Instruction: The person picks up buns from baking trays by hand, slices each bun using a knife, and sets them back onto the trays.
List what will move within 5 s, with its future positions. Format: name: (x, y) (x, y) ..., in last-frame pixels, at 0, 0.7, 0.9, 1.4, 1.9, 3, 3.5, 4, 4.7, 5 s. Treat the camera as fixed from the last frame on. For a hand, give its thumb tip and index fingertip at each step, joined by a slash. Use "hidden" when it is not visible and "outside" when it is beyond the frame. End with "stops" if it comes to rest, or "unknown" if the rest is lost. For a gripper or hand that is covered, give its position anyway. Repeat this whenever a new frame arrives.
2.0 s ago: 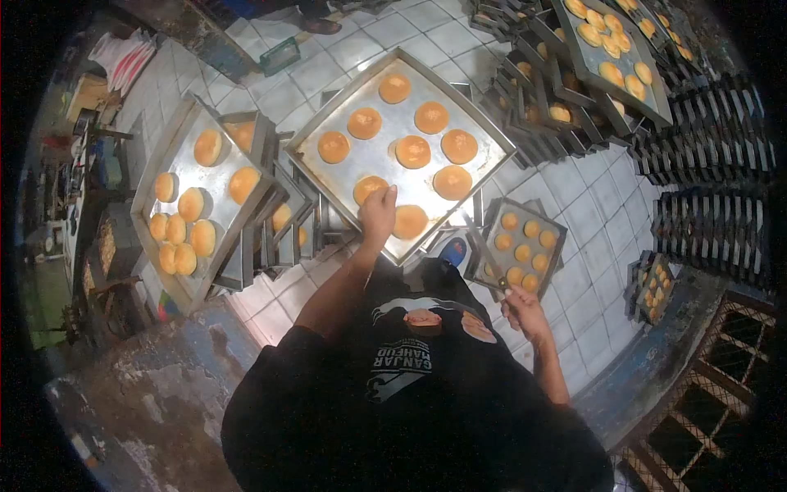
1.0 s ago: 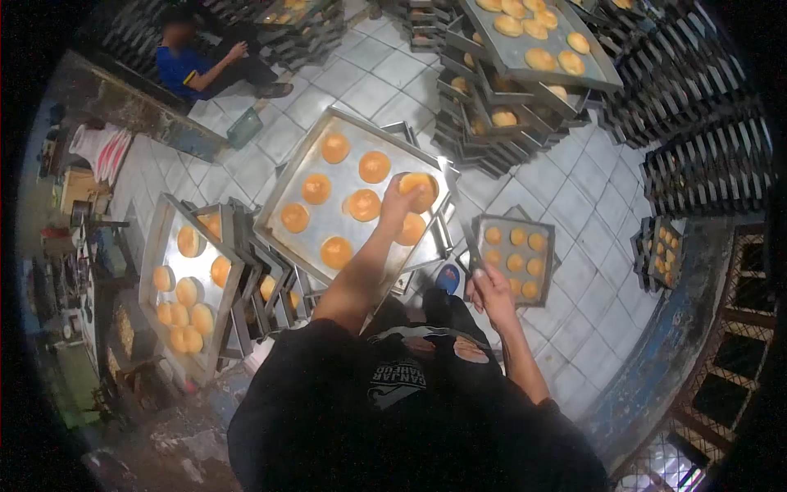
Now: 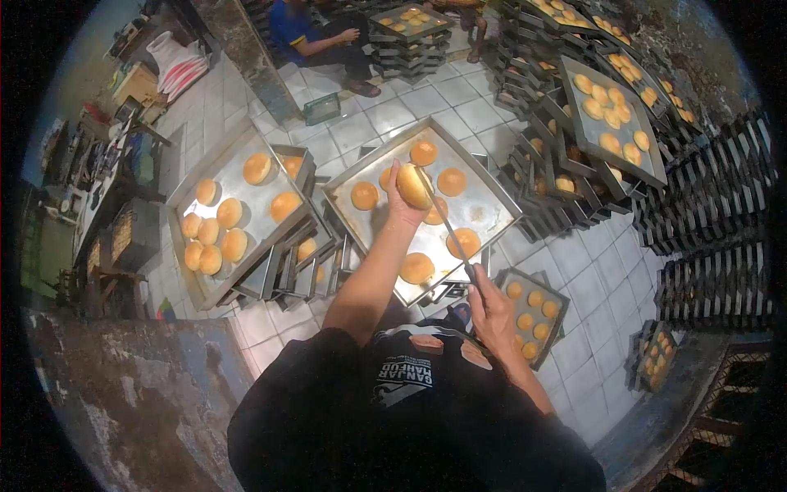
long knife: (450, 229) (457, 205) (459, 226) (470, 237) (476, 237) (494, 230) (487, 228) (528, 274) (535, 253) (509, 193)
round golden bun: (414, 187) (446, 206) (430, 197) (438, 200) (444, 197) (474, 205) (479, 210) stops
round golden bun: (451, 182) (451, 182) (451, 182) (451, 182) (451, 182) (451, 182) (451, 182) (451, 182) (467, 186) (446, 167)
left hand: (393, 160)/(410, 166) (428, 173)/(446, 183) (408, 164)/(428, 172) (420, 169)/(434, 177) (419, 174)/(445, 178) (457, 192)/(479, 192) (464, 197)/(481, 198) (471, 187)/(465, 186) (478, 189)/(463, 176) (427, 153)/(441, 153)
right hand: (474, 289)/(479, 265) (472, 258)/(477, 235) (478, 280)/(483, 256) (490, 287)/(493, 264) (490, 279)/(493, 260) (498, 268)/(504, 251) (493, 268)/(497, 254) (532, 314)/(534, 303) (538, 291)/(538, 282) (514, 251)/(518, 236)

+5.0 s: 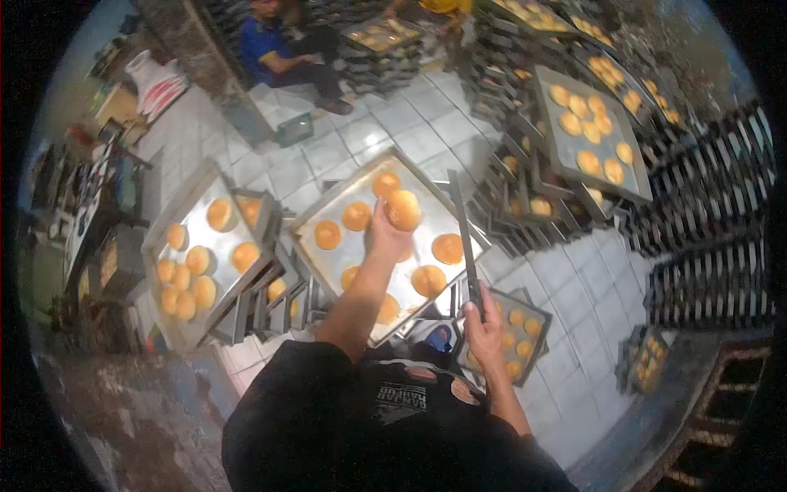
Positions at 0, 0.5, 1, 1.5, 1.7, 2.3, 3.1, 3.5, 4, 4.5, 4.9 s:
long knife: (466, 241) (380, 268) (382, 251) (387, 261) (394, 274) (407, 262) (424, 261) (427, 257) (436, 259) (481, 303) (459, 255)
round golden bun: (402, 209) (347, 216) (380, 230) (381, 240) (382, 249) (401, 248) (409, 233) (408, 229) (413, 216) (424, 214) (424, 214)
round golden bun: (386, 184) (386, 184) (386, 184) (386, 184) (386, 184) (386, 184) (386, 184) (386, 184) (386, 184) (389, 186) (393, 200)
left hand: (381, 196)/(398, 194) (318, 196)/(341, 198) (358, 207)/(379, 209) (361, 216)/(376, 217) (364, 223)/(377, 225) (382, 221)/(395, 228) (385, 214)/(409, 216) (386, 210)/(408, 209) (398, 199)/(418, 201) (393, 172)/(375, 168) (389, 191)/(388, 190)
right hand: (470, 305)/(476, 286) (412, 333)/(416, 306) (409, 320)/(417, 289) (415, 317)/(422, 287) (416, 333)/(423, 305) (421, 306)/(428, 283) (436, 302)/(441, 282) (439, 292)/(444, 274) (450, 291)/(453, 277) (483, 348)/(491, 336) (467, 310)/(475, 293)

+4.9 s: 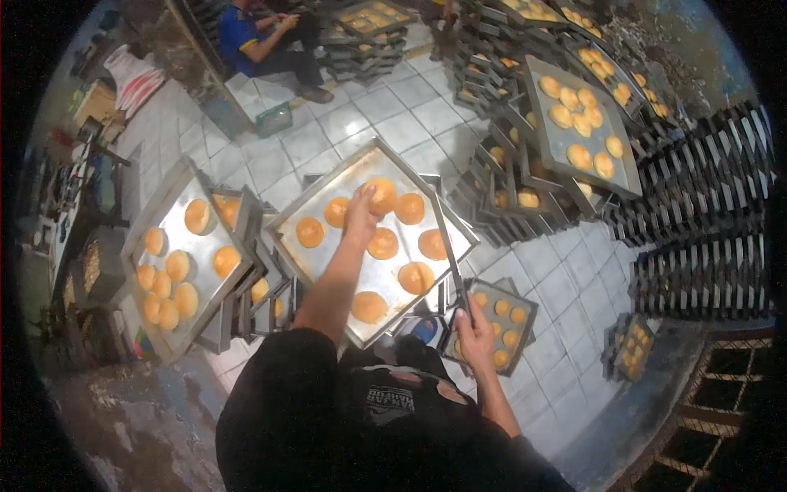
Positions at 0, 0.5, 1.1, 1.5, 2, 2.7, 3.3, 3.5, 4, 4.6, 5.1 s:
long knife: (450, 256) (380, 274) (386, 275) (389, 278) (394, 286) (402, 266) (383, 224) (388, 245) (378, 235) (460, 379) (451, 421)
round golden bun: (379, 196) (344, 212) (364, 222) (372, 232) (366, 235) (378, 232) (379, 228) (372, 220) (371, 204) (358, 186) (358, 186)
left hand: (374, 187)/(373, 186) (312, 199)/(335, 203) (339, 202)/(356, 210) (341, 211)/(366, 220) (339, 215)/(363, 224) (355, 216)/(377, 215) (357, 216)/(377, 212) (349, 210)/(368, 206) (341, 195)/(362, 191) (431, 312)/(435, 309) (453, 356)/(437, 348)
right hand: (460, 313)/(467, 294) (414, 336)/(417, 309) (414, 333)/(421, 304) (413, 326)/(418, 296) (416, 331)/(420, 305) (420, 314)/(424, 292) (401, 272)/(406, 251) (405, 285)/(410, 265) (394, 271)/(399, 252) (441, 406)/(440, 408) (433, 431)/(430, 433)

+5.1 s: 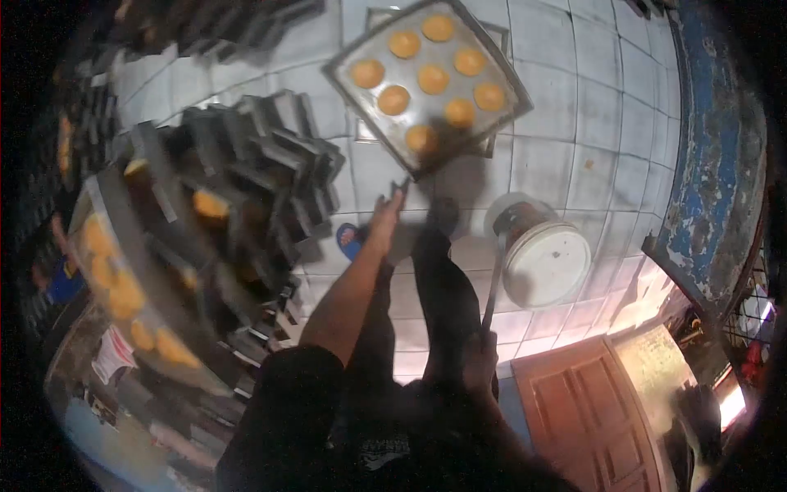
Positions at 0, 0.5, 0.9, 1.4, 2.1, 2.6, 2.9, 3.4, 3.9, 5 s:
long knife: (494, 289) (525, 279) (597, 324) (551, 247) (83, 243) (53, 174) (52, 167) (39, 239) (98, 387) hidden
shiny metal baking tray: (129, 285) (129, 285) (129, 285) (129, 285) (129, 285) (180, 335) (209, 333) (207, 376) stops
dull metal baking tray: (429, 84) (442, 76) (408, 302) hidden hidden hidden hidden (92, 399) (119, 308) (119, 308)
round golden bun: (422, 139) (430, 136) (386, 315) (199, 445) (148, 387) (141, 406) (141, 406) (141, 406) (163, 411) (120, 455)
round golden bun: (393, 100) (391, 90) (326, 207) (126, 367) (118, 358) (126, 354) stops
round golden bun: (366, 74) (363, 62) (280, 137) (83, 315) (103, 345) (111, 335) stops
left hand: (399, 192)/(382, 197) (406, 167)/(406, 168) (355, 336)/(350, 325) (206, 438)/(201, 423) (187, 401)/(192, 391) (190, 371)/(201, 365) (230, 366)/(239, 360) (155, 399)/(164, 390) (161, 395)/(155, 376) (108, 434)/(100, 424)
right hand: (475, 337)/(477, 338) (503, 324)/(496, 333) (576, 345)/(565, 345) (527, 280)/(523, 276) (159, 319)/(177, 317) (71, 204)/(76, 186) (76, 188)/(78, 173) (77, 287)/(79, 265) (160, 437)/(157, 419) unknown

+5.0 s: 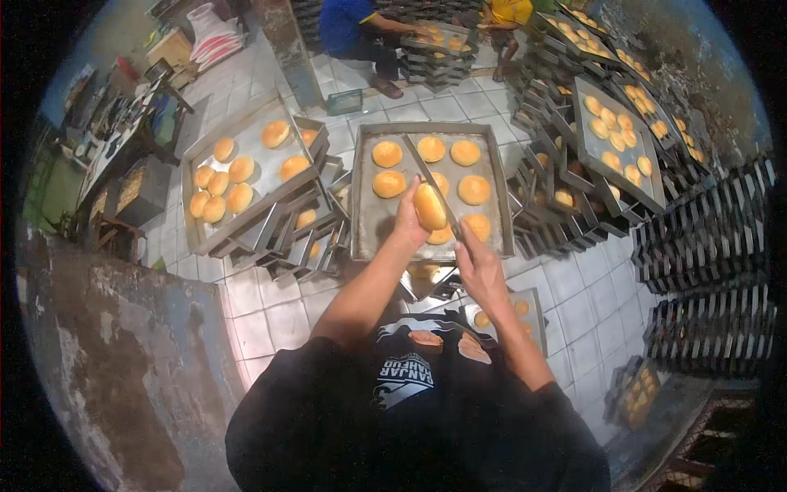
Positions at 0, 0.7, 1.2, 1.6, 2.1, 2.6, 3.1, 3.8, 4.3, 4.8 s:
long knife: (437, 193) (422, 215) (427, 225) (425, 222) (428, 229) (435, 243) (428, 240) (454, 228) (424, 188) (435, 169)
round golden bun: (429, 207) (397, 199) (400, 203) (393, 197) (402, 206) (412, 218) (382, 220) (388, 224) stops
round golden bun: (389, 183) (389, 183) (389, 183) (389, 183) (389, 183) (389, 183) (389, 183) (406, 185) (389, 176) (426, 188)
left hand: (410, 175)/(426, 180) (375, 170)/(394, 176) (372, 177)/(395, 180) (365, 182)/(389, 180) (370, 193)/(396, 187) (378, 212)/(404, 203) (357, 210)/(371, 210) (417, 184)/(401, 178) (364, 157)/(384, 158) (403, 158)/(420, 164)
right hand: (460, 248)/(464, 224) (452, 263)/(455, 238) (451, 269)/(454, 244) (451, 270)/(455, 246) (450, 271)/(452, 248) (455, 281)/(456, 259) (456, 276)/(456, 259) (466, 271)/(471, 258) (455, 238)/(457, 219) (465, 223)/(466, 205)

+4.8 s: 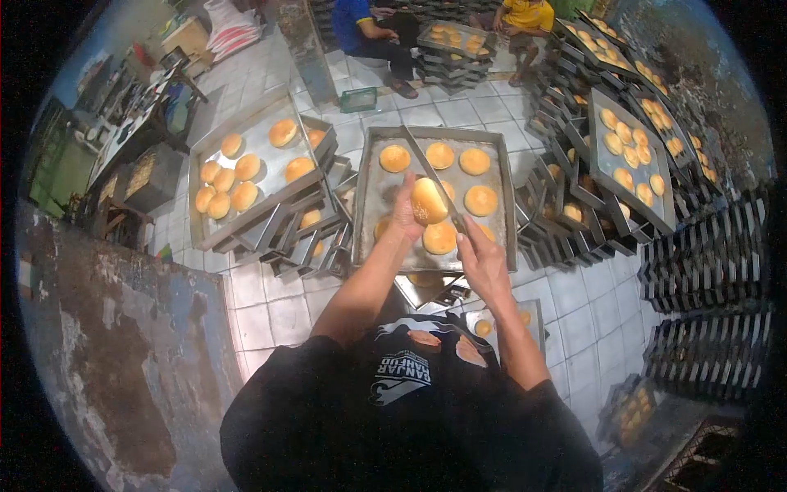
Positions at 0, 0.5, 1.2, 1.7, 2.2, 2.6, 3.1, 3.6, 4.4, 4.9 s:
long knife: (437, 183) (428, 196) (427, 216) (411, 206) (398, 197) (396, 200) (467, 221) (453, 192) (441, 179) (428, 186)
round golden bun: (428, 200) (418, 198) (412, 203) (410, 203) (400, 194) (394, 194) stops
round golden bun: (395, 159) (395, 159) (395, 159) (395, 159) (395, 159) (395, 159) (395, 159) (414, 164) (433, 194) (431, 204)
left hand: (406, 169)/(423, 175) (395, 166)/(410, 173) (380, 180)/(407, 184) (376, 189)/(402, 188) (370, 188)/(396, 186) (366, 183)/(385, 187) (385, 147)/(379, 150) (411, 152)/(409, 152) (411, 165)/(423, 170) (417, 175)/(420, 179)
right hand: (464, 242)/(467, 222) (458, 248)/(461, 227) (450, 260)/(453, 240) (433, 250)/(437, 233) (414, 231)/(419, 217) (411, 226)/(416, 215) (478, 265)/(482, 256) (465, 247)/(472, 236) (462, 242)/(469, 221) (457, 239)/(462, 217)

